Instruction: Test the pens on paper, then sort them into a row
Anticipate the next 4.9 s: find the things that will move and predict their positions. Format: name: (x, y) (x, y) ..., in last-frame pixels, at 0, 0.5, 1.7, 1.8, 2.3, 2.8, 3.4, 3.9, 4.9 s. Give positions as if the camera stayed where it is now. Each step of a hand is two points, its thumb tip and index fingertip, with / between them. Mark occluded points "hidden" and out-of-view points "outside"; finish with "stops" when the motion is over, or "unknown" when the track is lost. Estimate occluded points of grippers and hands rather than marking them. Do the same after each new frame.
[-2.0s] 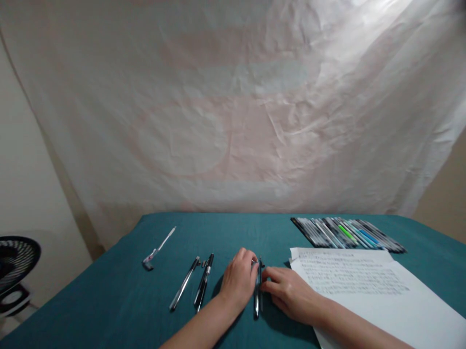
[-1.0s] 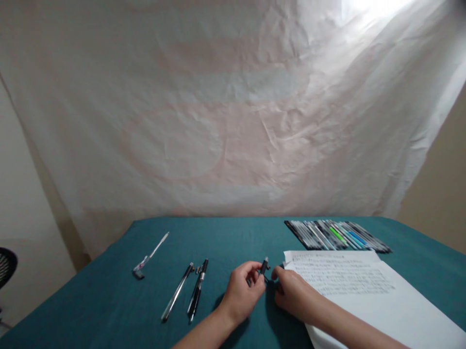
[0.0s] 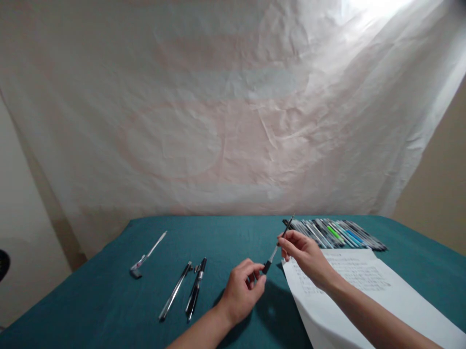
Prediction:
clear pen with black grip: (260, 276) (254, 269) (260, 274) stops
thin ink refill: (282, 238) (262, 247) (270, 255) (269, 255) hidden hidden hidden hidden hidden
left hand: (266, 277)/(269, 272) (259, 268)/(263, 264) (264, 276)/(268, 272) (264, 276)/(268, 272) (263, 276)/(267, 272) (262, 274)/(266, 268) (262, 275)/(266, 270) (262, 275)/(266, 271) (262, 269)/(265, 266)
right hand: (282, 239)/(280, 243) (269, 265)/(264, 268) (277, 246)/(272, 245) (275, 248)/(271, 247) (271, 255)/(266, 254) (272, 254)/(262, 249) (271, 254)/(262, 253) (270, 256)/(263, 258) (272, 265)/(264, 252)

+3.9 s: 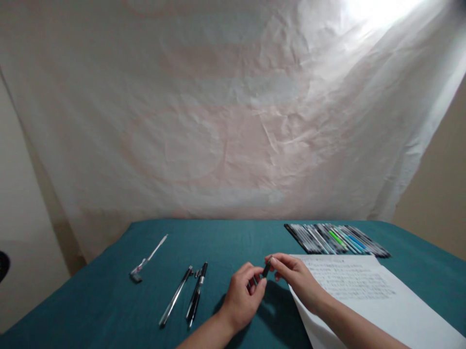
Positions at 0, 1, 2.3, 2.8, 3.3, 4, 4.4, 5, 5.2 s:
clear pen with black grip: (261, 279) (260, 279) (348, 289) (346, 292) (347, 292) (351, 288) (349, 290) (342, 297) (317, 299)
left hand: (266, 280)/(269, 276) (265, 274)/(269, 272) outside/(324, 331) outside/(323, 331) outside/(324, 332) outside/(325, 332) (256, 274)/(262, 268) (256, 267)/(262, 259) (255, 261)/(255, 256)
right hand: (274, 261)/(267, 263) (276, 270)/(267, 257) (326, 290)/(331, 299) (324, 293)/(329, 301) (326, 293)/(331, 302) (329, 287)/(334, 299) (326, 289)/(325, 294) (326, 286)/(318, 288) (300, 292)/(294, 293)

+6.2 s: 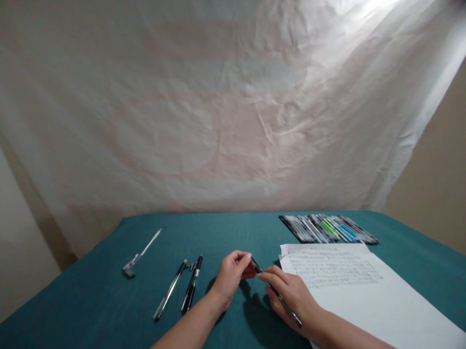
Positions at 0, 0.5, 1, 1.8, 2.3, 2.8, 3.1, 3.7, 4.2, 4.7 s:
clear pen with black grip: (279, 296) (283, 306) (278, 295) (281, 228) (289, 233) hidden hidden hidden hidden hidden
black retractable pen: (194, 283) (194, 283) (194, 283) (194, 283) (194, 283) (194, 283) (194, 283) (204, 286) (224, 289) (234, 285)
black pen cap: (254, 264) (258, 269) (255, 264) (264, 218) hidden hidden hidden hidden hidden hidden
thin ink refill: (188, 290) (188, 290) (188, 290) (188, 290) (188, 290) (188, 290) (188, 290) (198, 297) (219, 296) (226, 291)
left hand: (250, 255)/(253, 259) (254, 259)/(255, 265) (251, 255)/(253, 259) (238, 248)/(235, 245) (244, 254)/(243, 250) (213, 268)/(215, 266) (192, 263)/(194, 265) (205, 269)/(205, 271) (217, 274)/(222, 272) (216, 271)/(222, 268)
right hand: (272, 291)/(257, 279) (273, 291)/(258, 283) (270, 290)/(254, 277) (289, 233)/(290, 238) (293, 234)/(296, 233) (263, 253)/(263, 254) (247, 281)/(243, 282) (243, 295)/(238, 298) (233, 314)/(221, 305) (233, 319)/(226, 312)

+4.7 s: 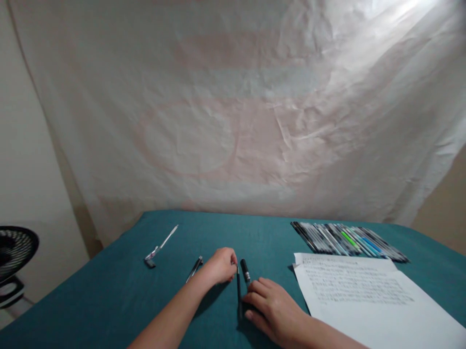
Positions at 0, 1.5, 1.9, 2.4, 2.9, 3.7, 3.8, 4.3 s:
black retractable pen: (249, 284) (265, 277) (261, 273) (260, 274) (256, 275) (258, 273) (257, 274) (263, 268)
thin ink refill: (239, 290) (245, 275) (228, 236) (230, 238) (229, 238) (230, 237) (231, 238) (250, 238)
left hand: (233, 269)/(237, 266) (243, 273)/(243, 279) (229, 234)/(230, 239) (231, 234)/(231, 238) (230, 234)/(230, 238) (234, 235)/(233, 239) (237, 239)/(236, 242) (235, 263)/(237, 262)
right hand: (252, 315)/(244, 308) (271, 284)/(264, 270) (265, 281)/(258, 277) (265, 284)/(258, 278) (263, 286)/(255, 279) (264, 286)/(256, 278) (264, 285)/(256, 277) (266, 278)/(261, 271)

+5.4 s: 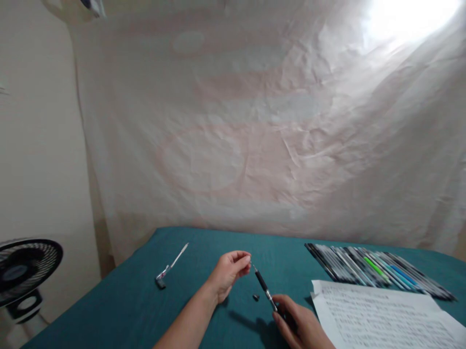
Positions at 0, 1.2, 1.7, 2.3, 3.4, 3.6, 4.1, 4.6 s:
small metal pen tip cone: (256, 298) (256, 298) (256, 298) (256, 297) (251, 270) (250, 274) (252, 276) (251, 280)
left hand: (251, 257)/(251, 257) (254, 261)/(255, 263) (256, 262)/(259, 263) (260, 297)/(260, 294) (251, 274)/(252, 269) (251, 277)/(252, 273) (252, 280)/(254, 277) (251, 285)/(254, 283)
right hand: (277, 315)/(271, 305) (277, 316)/(271, 307) (279, 316)/(273, 305) (279, 310)/(275, 301) (280, 313)/(271, 302) (280, 313)/(271, 303) (284, 304)/(277, 296) (283, 300)/(279, 307)

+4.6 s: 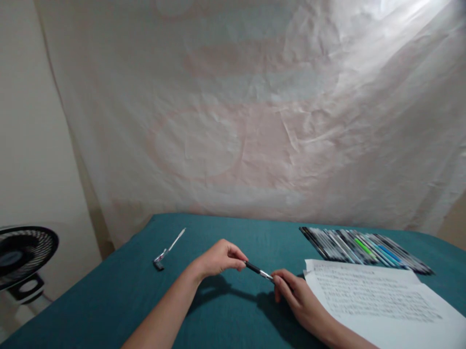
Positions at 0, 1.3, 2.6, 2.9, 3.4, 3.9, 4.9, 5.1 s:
black retractable pen: (269, 278) (274, 279) (277, 271) (277, 270) (276, 269) (274, 267) stops
small metal pen tip cone: (245, 263) (250, 267) (258, 255) (257, 251) (256, 252) (254, 250) stops
left hand: (246, 267)/(249, 265) (251, 266)/(250, 273) (256, 252)/(256, 252) (257, 253)/(258, 248) (254, 251)/(254, 249) (253, 249)/(253, 246) stops
right hand: (277, 280)/(272, 286) (279, 277)/(282, 297) (282, 265)/(280, 282) (282, 264)/(279, 282) (279, 267)/(276, 274) (278, 267)/(275, 281) (277, 271)/(276, 281) (276, 275)/(276, 271)

